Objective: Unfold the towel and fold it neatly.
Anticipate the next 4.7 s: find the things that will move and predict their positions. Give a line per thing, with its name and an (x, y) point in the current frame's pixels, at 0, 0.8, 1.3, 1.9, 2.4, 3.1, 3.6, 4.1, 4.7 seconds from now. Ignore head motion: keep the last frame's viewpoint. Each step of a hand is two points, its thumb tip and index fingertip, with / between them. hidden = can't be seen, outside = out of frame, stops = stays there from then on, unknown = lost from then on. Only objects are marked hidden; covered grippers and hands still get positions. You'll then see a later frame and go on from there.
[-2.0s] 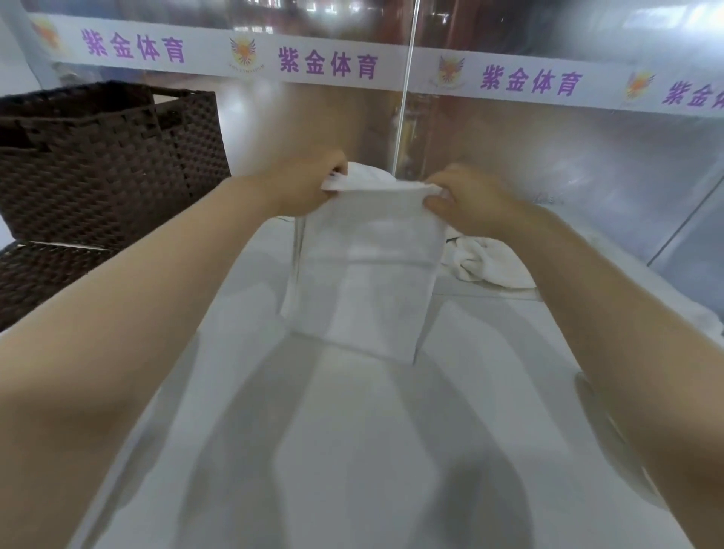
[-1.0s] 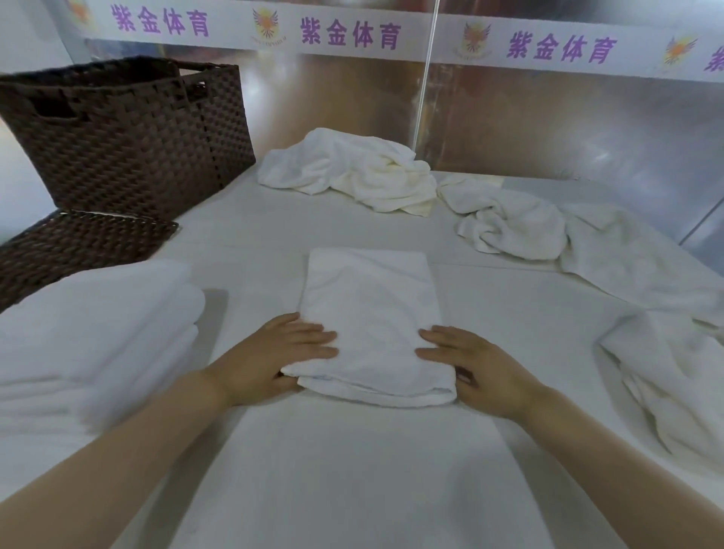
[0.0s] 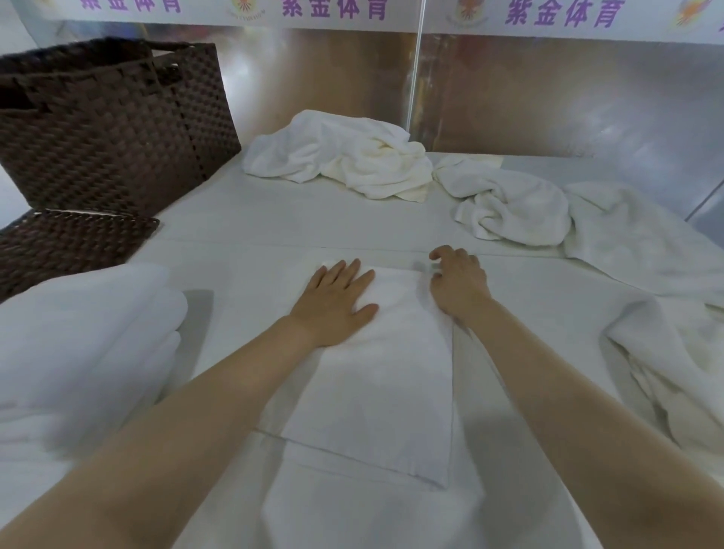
white towel: (373, 368) (366, 298) (379, 190) (368, 309) (369, 333) (379, 348) stops
left hand: (372, 303)/(369, 269) (339, 221)/(335, 210) (323, 142)/(325, 125) (324, 247)/(325, 239) (301, 304)/(302, 297) (334, 341)/(351, 331) (387, 356)/(393, 314) (343, 344)/(342, 319) (383, 417)/(375, 351)
right hand: (439, 275)/(431, 260) (431, 228)/(436, 224) (452, 114)/(452, 106) (419, 221)/(413, 222) (438, 325)/(432, 312) (444, 313)/(434, 297) (417, 312)/(428, 301) (446, 371)/(440, 351) (432, 401)/(425, 346)

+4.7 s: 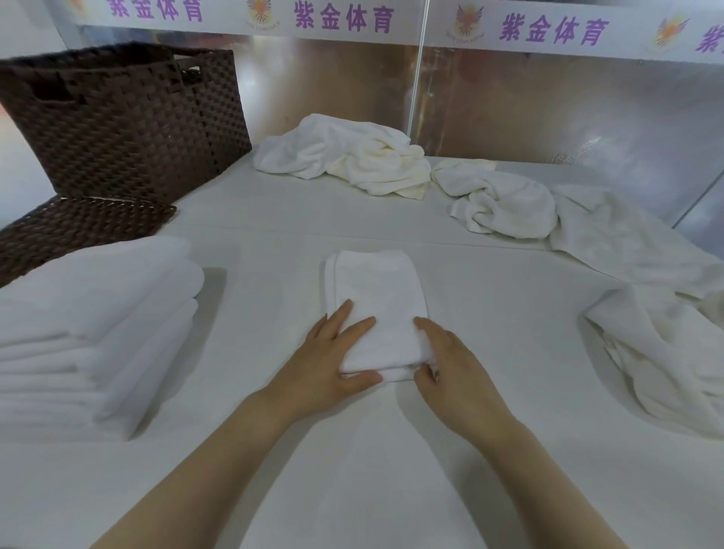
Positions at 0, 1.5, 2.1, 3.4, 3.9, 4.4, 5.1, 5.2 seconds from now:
white towel: (377, 311) (334, 292) (280, 303) (141, 258) (140, 267) (118, 262) stops
left hand: (379, 373)/(373, 319) (275, 317)/(268, 267) (187, 340)/(204, 287) (43, 248)/(81, 223) (58, 262)/(86, 246) (190, 218)/(191, 194) (355, 284)/(356, 277) (355, 284)/(358, 272)
right hand: (423, 361)/(418, 314) (328, 291)/(369, 255) (259, 321)/(287, 273) (51, 270)/(75, 281) (76, 273)/(83, 256) (240, 248)/(246, 224) (494, 272)/(500, 243) (502, 259)/(511, 221)

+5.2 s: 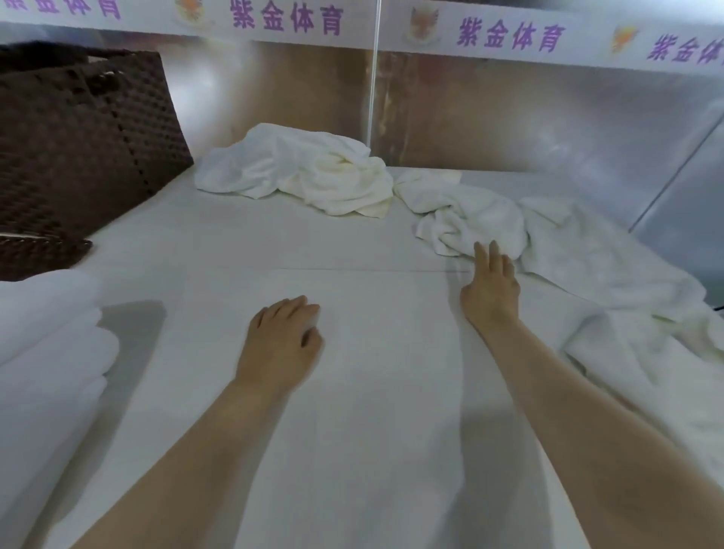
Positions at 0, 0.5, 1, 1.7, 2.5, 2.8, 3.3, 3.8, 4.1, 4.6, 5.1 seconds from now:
off-white towel with yellow stain: (466, 217) (456, 219) (401, 283) (376, 328) (388, 338) (388, 335) (382, 337) (393, 352) (379, 361) (393, 355) (362, 360)
left hand: (309, 332)/(314, 314) (310, 333)/(315, 310) (345, 369)/(348, 325) (306, 414)/(310, 411) (319, 397)/(319, 408) (311, 410)/(325, 406) (223, 351)/(236, 344) (246, 385)/(247, 394) (278, 372)/(289, 329) (372, 403)/(375, 416) (269, 351)/(291, 371)
right hand: (474, 288)/(481, 245) (460, 264)/(454, 251) (391, 355)/(381, 336) (359, 399)/(360, 362) (393, 424)/(387, 411) (414, 402)/(419, 394) (509, 334)/(506, 332) (567, 318)/(545, 312) (461, 352)/(456, 362) (385, 438)/(385, 406) (408, 396)/(423, 370)

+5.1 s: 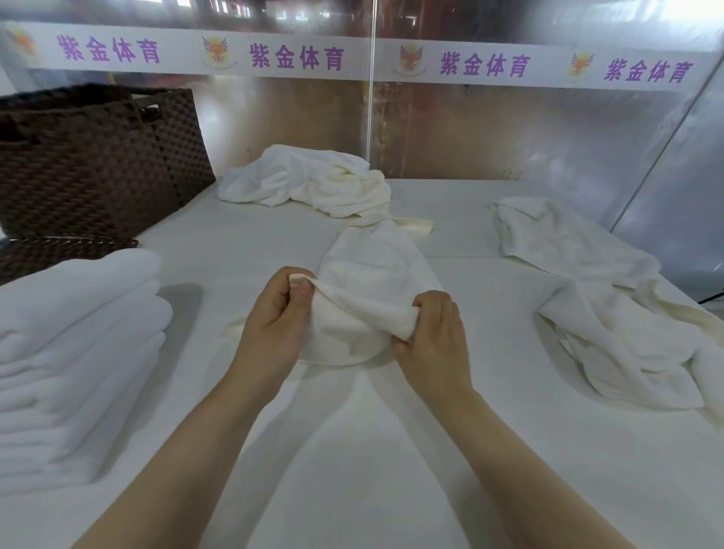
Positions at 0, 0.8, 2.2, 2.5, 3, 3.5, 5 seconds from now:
off-white towel with yellow stain: (368, 294) (365, 320) (378, 342) (362, 346) (358, 356) (356, 353) (304, 271)
left hand: (303, 278)/(318, 293) (247, 258)/(259, 274) (342, 316)/(351, 333) (362, 282)/(371, 274) (360, 292)/(362, 293) (361, 280)/(367, 275) (185, 136)/(187, 134)
right hand: (405, 336)/(415, 309) (476, 302)/(458, 284) (537, 223)/(521, 206) (407, 265)/(396, 252) (363, 291)/(365, 289) (378, 282)/(389, 279) (488, 206)/(468, 218)

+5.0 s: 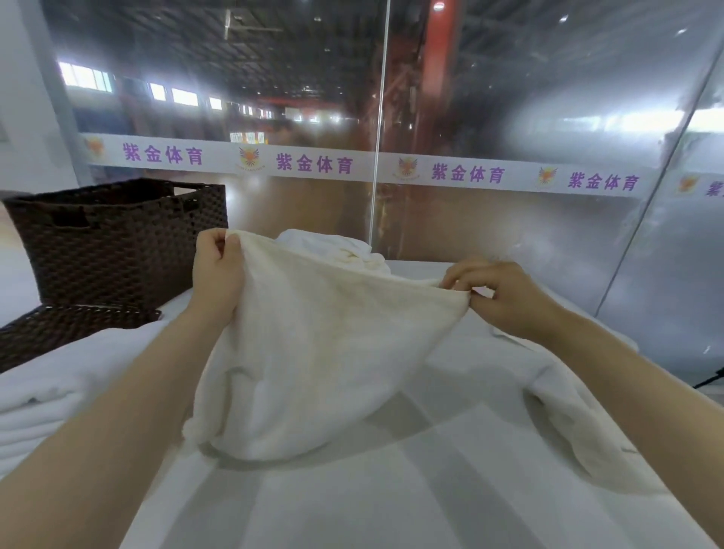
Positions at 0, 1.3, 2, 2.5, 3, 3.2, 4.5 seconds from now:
off-white towel with yellow stain: (317, 345) (363, 293) (340, 344) (329, 329) (342, 323) (342, 324) (341, 307)
left hand: (232, 236)/(233, 235) (228, 124)/(228, 128) (381, 185)/(382, 185) (361, 176)/(356, 181) (321, 152)/(319, 156) (333, 160)/(333, 163) (228, 146)/(236, 136)
right hand: (469, 296)/(452, 305) (496, 158)/(489, 171) (384, 167)/(394, 139) (399, 385)/(398, 380) (432, 372)/(416, 382) (438, 387)/(434, 391) (496, 163)/(472, 174)

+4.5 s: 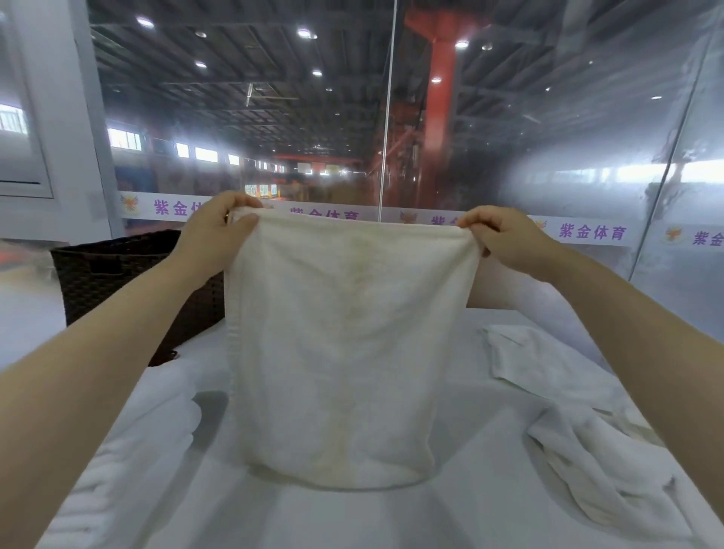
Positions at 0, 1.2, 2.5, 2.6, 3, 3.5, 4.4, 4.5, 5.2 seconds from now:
off-white towel with yellow stain: (345, 345) (340, 350) (349, 402) (348, 444) (348, 484) (358, 432) (358, 447) (360, 450) (363, 440)
left hand: (256, 211)/(263, 203) (208, 160)/(219, 156) (231, 359)/(238, 360) (216, 408)/(225, 408) (213, 473)/(222, 474) (268, 364)/(271, 368) (296, 385)/(282, 387) (298, 390)/(282, 388) (313, 384)/(313, 369)
right hand: (476, 223)/(456, 231) (485, 208)/(489, 222) (465, 350)/(463, 361) (470, 393)/(469, 405) (467, 467)/(466, 480) (448, 370)/(442, 377) (423, 398)/(431, 396) (424, 400)/(430, 399) (436, 394)/(443, 380)

